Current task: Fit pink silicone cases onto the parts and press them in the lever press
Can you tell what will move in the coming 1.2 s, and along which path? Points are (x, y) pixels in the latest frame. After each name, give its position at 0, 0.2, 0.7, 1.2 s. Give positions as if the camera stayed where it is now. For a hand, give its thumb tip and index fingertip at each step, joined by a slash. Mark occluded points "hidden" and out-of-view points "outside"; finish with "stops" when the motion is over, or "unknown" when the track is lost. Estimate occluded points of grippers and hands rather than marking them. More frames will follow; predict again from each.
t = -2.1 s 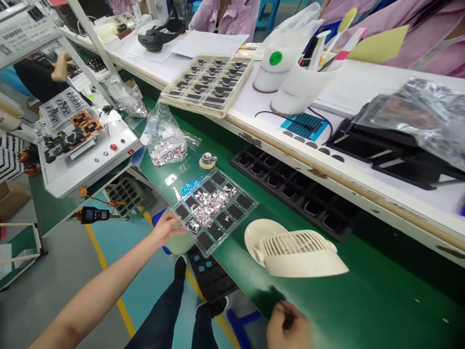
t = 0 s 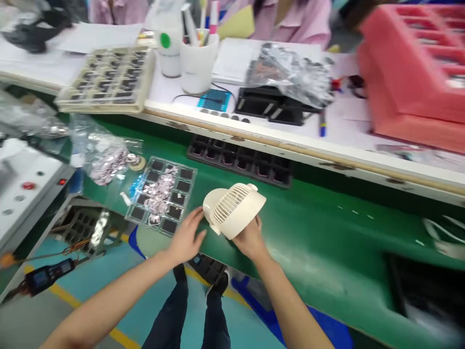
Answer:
cream desk fan: (234, 209) (223, 201) (221, 201) (226, 201)
left hand: (207, 231)/(210, 213) (199, 228)/(202, 209) (114, 211)/(110, 210) (133, 174)/(126, 164)
right hand: (228, 226)/(235, 212) (215, 222)/(225, 212) (214, 223)/(226, 211) (215, 225)/(227, 207)

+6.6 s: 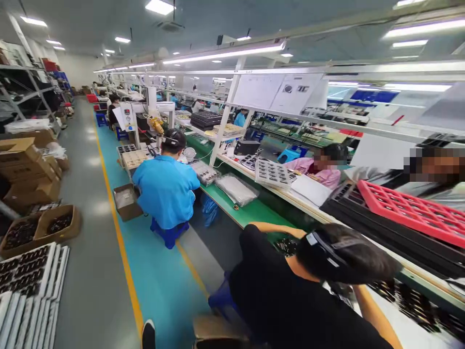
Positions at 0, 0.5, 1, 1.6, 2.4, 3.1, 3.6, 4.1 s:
white charging cable: hidden (220, 162) (222, 160) (227, 156) (233, 154) (231, 153) (232, 150) (228, 149)

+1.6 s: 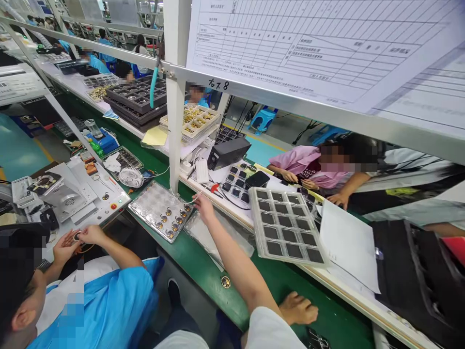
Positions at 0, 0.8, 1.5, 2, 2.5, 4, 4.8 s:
white charging cable: (186, 203) (196, 199) (193, 197) (191, 197) (182, 202) (150, 206) (149, 205)
left hand: (83, 233)/(76, 232) (167, 252)/(167, 247) (186, 228)/(189, 221) (183, 222)/(181, 215) (161, 212)/(164, 217) (129, 220)/(130, 222) (140, 228)/(142, 228)
right hand: (196, 191)/(194, 196) (211, 178)/(209, 183) (210, 174)/(212, 177) (198, 182)/(196, 184) (194, 193)/(198, 200) (193, 161)/(196, 156) unknown

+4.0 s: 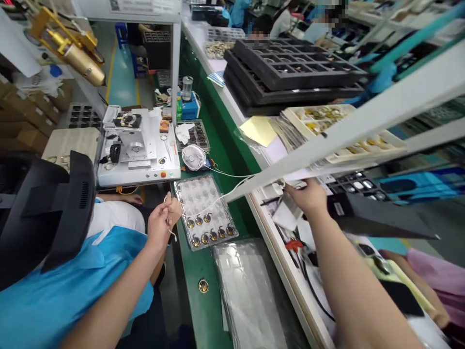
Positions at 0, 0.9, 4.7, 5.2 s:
white charging cable: (203, 208) (203, 206) (163, 196) (163, 196)
left hand: (173, 206)/(170, 204) (176, 220)/(177, 218) (235, 168)/(227, 167) unknown

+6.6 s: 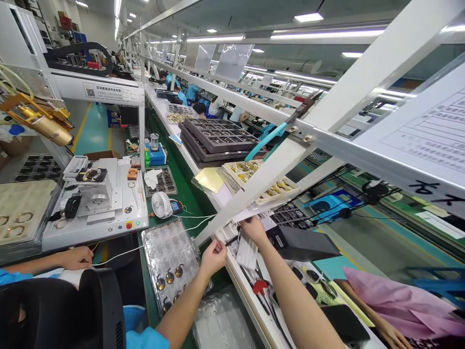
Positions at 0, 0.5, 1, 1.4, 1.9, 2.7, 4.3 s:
left hand: (213, 240)/(216, 238) (221, 237)/(227, 237) (234, 230)/(239, 233) (233, 233)/(237, 238) (221, 231)/(215, 236) (234, 246)/(236, 254) (238, 230)/(244, 236)

